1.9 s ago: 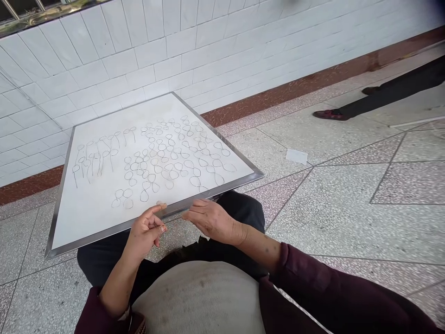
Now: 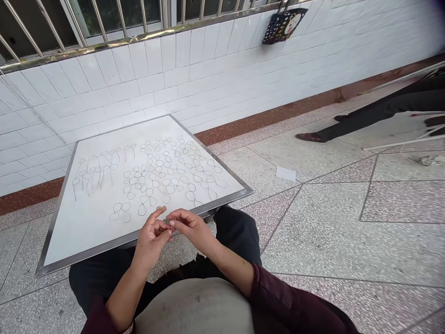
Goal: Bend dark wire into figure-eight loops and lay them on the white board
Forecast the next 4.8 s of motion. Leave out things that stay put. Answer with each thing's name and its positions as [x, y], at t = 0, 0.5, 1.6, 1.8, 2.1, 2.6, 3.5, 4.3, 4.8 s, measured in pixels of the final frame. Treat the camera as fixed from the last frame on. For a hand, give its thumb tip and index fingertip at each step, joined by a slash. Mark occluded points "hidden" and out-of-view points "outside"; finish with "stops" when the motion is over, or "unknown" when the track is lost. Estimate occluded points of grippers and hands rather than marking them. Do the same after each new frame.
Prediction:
left hand: [173, 227]/[165, 208] [167, 220]/[168, 213] [168, 225]/[167, 210] [170, 223]/[167, 210] [170, 223]/[168, 212] [170, 224]/[166, 211] [168, 223]/[162, 210] [169, 225]/[161, 209] [169, 226]/[156, 206]
right hand: [171, 220]/[168, 219] [171, 226]/[167, 224] [170, 221]/[169, 223] [170, 222]/[169, 223] [169, 222]/[169, 223] [173, 221]/[171, 214] [172, 228]/[168, 229] [174, 226]/[169, 230] [170, 225]/[171, 225]

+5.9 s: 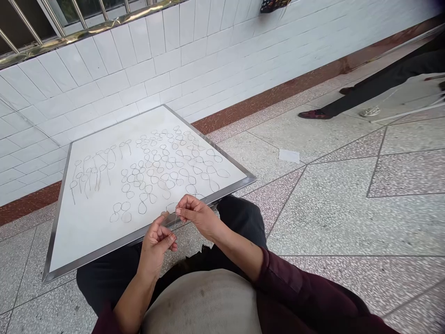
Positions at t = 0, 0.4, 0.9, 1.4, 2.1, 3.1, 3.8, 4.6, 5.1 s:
thin dark wire: [174, 214] [179, 215] [187, 210] [166, 219] [161, 221] [160, 232] [166, 229] [161, 230] [162, 227]
left hand: [176, 232]/[167, 213] [183, 237]/[176, 219] [169, 229]/[159, 212] [165, 222]/[156, 207] [163, 223]/[148, 202] [160, 224]/[156, 212] [165, 230]/[156, 210] [156, 222]/[142, 209] [158, 222]/[145, 210]
right hand: [175, 210]/[181, 209] [177, 204]/[183, 203] [184, 199]/[187, 196] [165, 220]/[170, 216] [166, 220]/[167, 220] [167, 239]/[160, 241] [166, 227]/[168, 230] [163, 230]/[164, 233] [163, 226]/[161, 226]

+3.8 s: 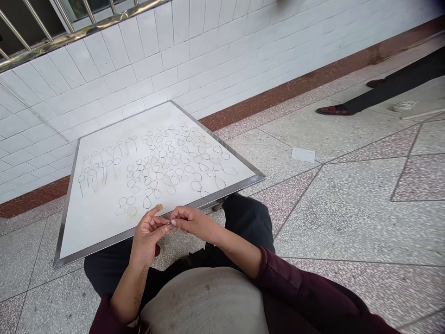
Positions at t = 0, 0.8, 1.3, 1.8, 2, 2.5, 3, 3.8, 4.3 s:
left hand: [169, 224]/[161, 205] [161, 216]/[147, 204] [163, 217]/[150, 205] [172, 220]/[162, 207] [173, 221]/[166, 208] [176, 225]/[166, 206] [175, 224]/[167, 207] [173, 227]/[164, 205] [172, 230]/[164, 208]

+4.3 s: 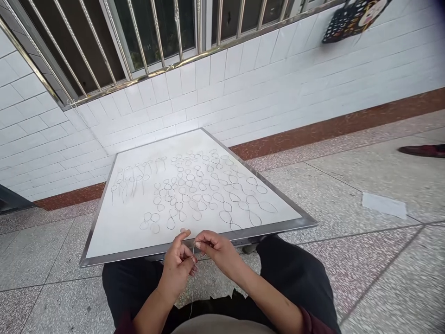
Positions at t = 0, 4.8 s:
left hand: [196, 257]/[188, 232] [143, 205]/[137, 200]

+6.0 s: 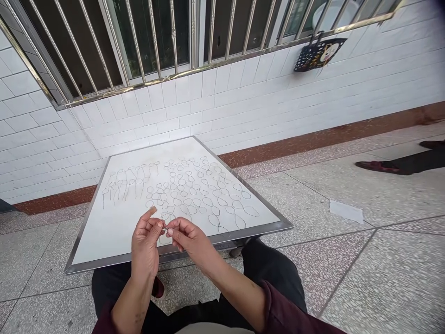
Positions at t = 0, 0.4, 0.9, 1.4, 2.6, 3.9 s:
thin dark wire: [165, 230] [168, 238] [176, 242] [166, 253] [176, 243] [178, 247]
left hand: [160, 220]/[154, 208] [162, 222]/[157, 210] [168, 232]/[169, 218] [155, 258]/[164, 235] [176, 238]/[171, 227] [176, 249]/[175, 234]
right hand: [167, 228]/[168, 230] [170, 234]/[173, 239] [182, 240]/[184, 248] [195, 262]/[185, 264] [177, 243]/[178, 246] [177, 248]/[181, 253]

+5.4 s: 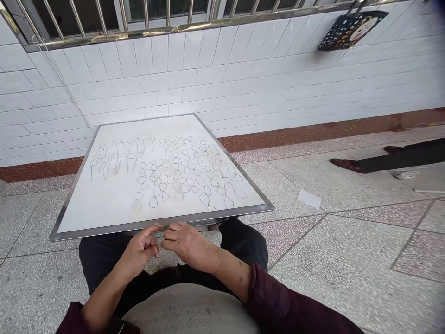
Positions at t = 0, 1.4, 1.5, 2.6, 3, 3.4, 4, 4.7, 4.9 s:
thin dark wire: [159, 245] [174, 231] [167, 234] [160, 249] [162, 247] [161, 251] [165, 240] [165, 230] [161, 228]
left hand: [160, 248]/[164, 228] [148, 242]/[150, 224] [151, 243]/[153, 224] [163, 249]/[164, 229] [165, 248]/[165, 230] [166, 248]/[166, 232] [154, 246]/[158, 230] [153, 215]/[148, 204] [153, 214]/[149, 204]
right hand: [170, 243]/[165, 252] [206, 215]/[197, 213] [195, 223]/[185, 221] [168, 246]/[166, 252] [167, 242]/[168, 250] [168, 242]/[170, 251] [184, 233]/[179, 238] [176, 239]/[171, 239] [172, 246]/[166, 243]

